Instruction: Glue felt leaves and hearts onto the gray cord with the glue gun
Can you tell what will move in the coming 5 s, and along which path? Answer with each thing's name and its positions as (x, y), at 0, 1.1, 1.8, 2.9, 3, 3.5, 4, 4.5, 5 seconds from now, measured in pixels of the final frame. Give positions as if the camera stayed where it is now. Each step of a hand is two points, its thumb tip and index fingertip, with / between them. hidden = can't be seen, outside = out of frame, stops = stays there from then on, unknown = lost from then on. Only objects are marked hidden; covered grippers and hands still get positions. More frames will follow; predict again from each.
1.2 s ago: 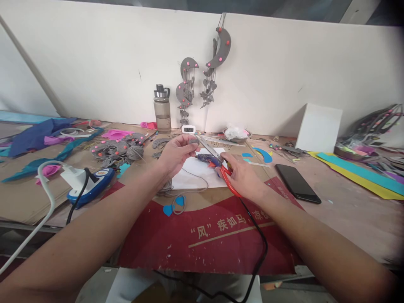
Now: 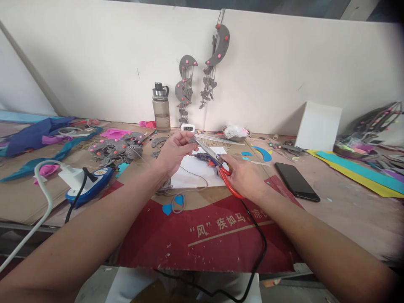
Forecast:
large scissors with red and yellow handles: (219, 162) (222, 162) (219, 164) (222, 161) (222, 161) (221, 162) (219, 164) (228, 159) (275, 180)
small blue and gray felt piece: (193, 141) (192, 144) (194, 143) (191, 145) (192, 144) (191, 141) (189, 138) (188, 140) (179, 133)
left hand: (198, 146)/(194, 136) (193, 141)/(189, 140) (197, 144)/(193, 142) (191, 143)/(188, 142) (190, 142)/(187, 142) (190, 139)/(188, 140) (188, 138)/(185, 140) (189, 138)/(184, 141) (178, 129)/(175, 134)
right hand: (222, 168)/(221, 159) (218, 167)/(219, 162) (218, 168)/(217, 162) (218, 166)/(219, 161) (218, 166)/(220, 163) (217, 167)/(218, 162) (219, 169)/(220, 160) (223, 165)/(225, 158) (274, 188)/(276, 181)

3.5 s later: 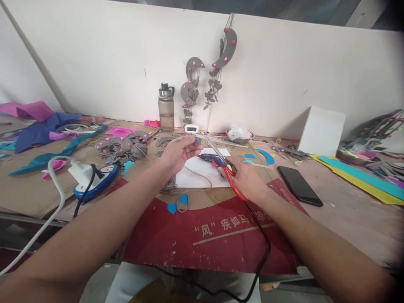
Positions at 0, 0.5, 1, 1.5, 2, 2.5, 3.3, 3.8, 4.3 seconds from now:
large scissors with red and yellow handles: (226, 163) (223, 165) (233, 161) (279, 183) (274, 185) (269, 188) stops
small blue and gray felt piece: (198, 141) (196, 139) (194, 140) (186, 133) (188, 136) (188, 137) (194, 147) (203, 154) (207, 158)
gray cord: (207, 179) (207, 179) (207, 179) (207, 179) (207, 179) (186, 168) (200, 169) (208, 182) (208, 183)
left hand: (197, 139)/(194, 140) (194, 139)/(191, 140) (195, 139)/(190, 141) (185, 130)/(182, 134) (188, 135)/(185, 135) (190, 138)/(187, 137) (199, 148)/(195, 147) (207, 155)/(204, 154) (211, 159)/(210, 158)
right hand: (222, 168)/(223, 163) (224, 170)/(224, 162) (228, 166)/(230, 159) (278, 191)/(279, 184) unknown

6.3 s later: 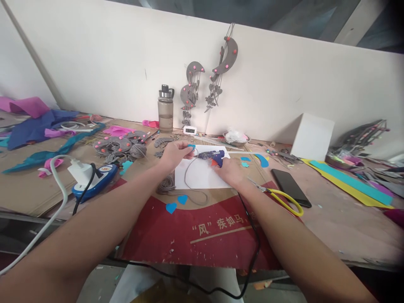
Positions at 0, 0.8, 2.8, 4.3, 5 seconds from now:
small blue and gray felt piece: (191, 147) (190, 159) (194, 149) stops
left hand: (194, 149)/(192, 149) (193, 161)/(191, 161) (197, 149)/(194, 150) stops

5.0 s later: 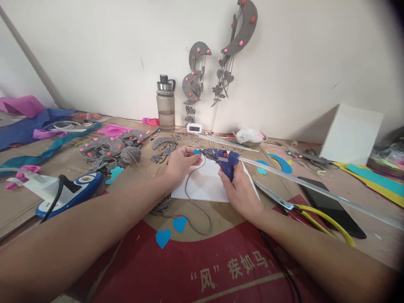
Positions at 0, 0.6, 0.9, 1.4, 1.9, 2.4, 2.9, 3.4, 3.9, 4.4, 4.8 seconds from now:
small blue and gray felt piece: (197, 152) (197, 153) (198, 152) (199, 151) (201, 144) (191, 142) (196, 150) (197, 152) (195, 151) (197, 153) (198, 153)
dark blue glue gun: (226, 159) (227, 159) (232, 158) (233, 160) (236, 165) (239, 174) stops
gray cord: (187, 193) (186, 192) (187, 192) (186, 191) (184, 189) (194, 194) stops
left hand: (202, 154)/(197, 154) (203, 154)/(198, 154) (202, 154)/(197, 154) (204, 154)/(199, 153) (204, 147)/(199, 146) (196, 145)/(189, 143) (198, 153)/(194, 151) (201, 154)/(198, 155) (200, 151)/(197, 154) (202, 156)/(200, 152) (204, 156)/(197, 153)
right hand: (222, 171)/(224, 158) (223, 170)/(225, 157) (225, 167)/(226, 164) (228, 165)/(234, 172) (201, 157)/(209, 145) (200, 148)/(202, 154) (201, 156)/(203, 154) stops

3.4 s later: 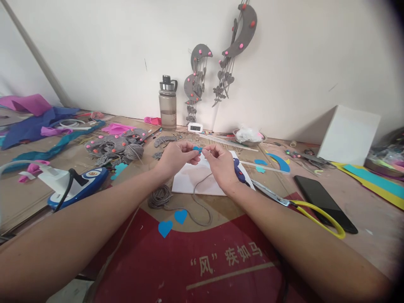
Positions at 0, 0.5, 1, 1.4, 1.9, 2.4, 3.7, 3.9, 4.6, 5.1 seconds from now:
left hand: (202, 151)/(199, 152) (200, 149)/(197, 151) (202, 153)/(201, 150) (204, 153)/(198, 151) (201, 153)/(198, 155) (198, 153)/(197, 155) (200, 157)/(200, 160) (200, 158)/(200, 161) (199, 156)/(198, 158) (199, 159)/(198, 163)
right hand: (204, 151)/(204, 152) (205, 150)/(205, 152) (205, 152)/(205, 153) (204, 152)/(205, 154) (204, 152)/(205, 154) (203, 152)/(204, 154) (205, 150)/(209, 161) (205, 149)/(212, 161) (204, 152)/(204, 154) (204, 153)/(204, 156)

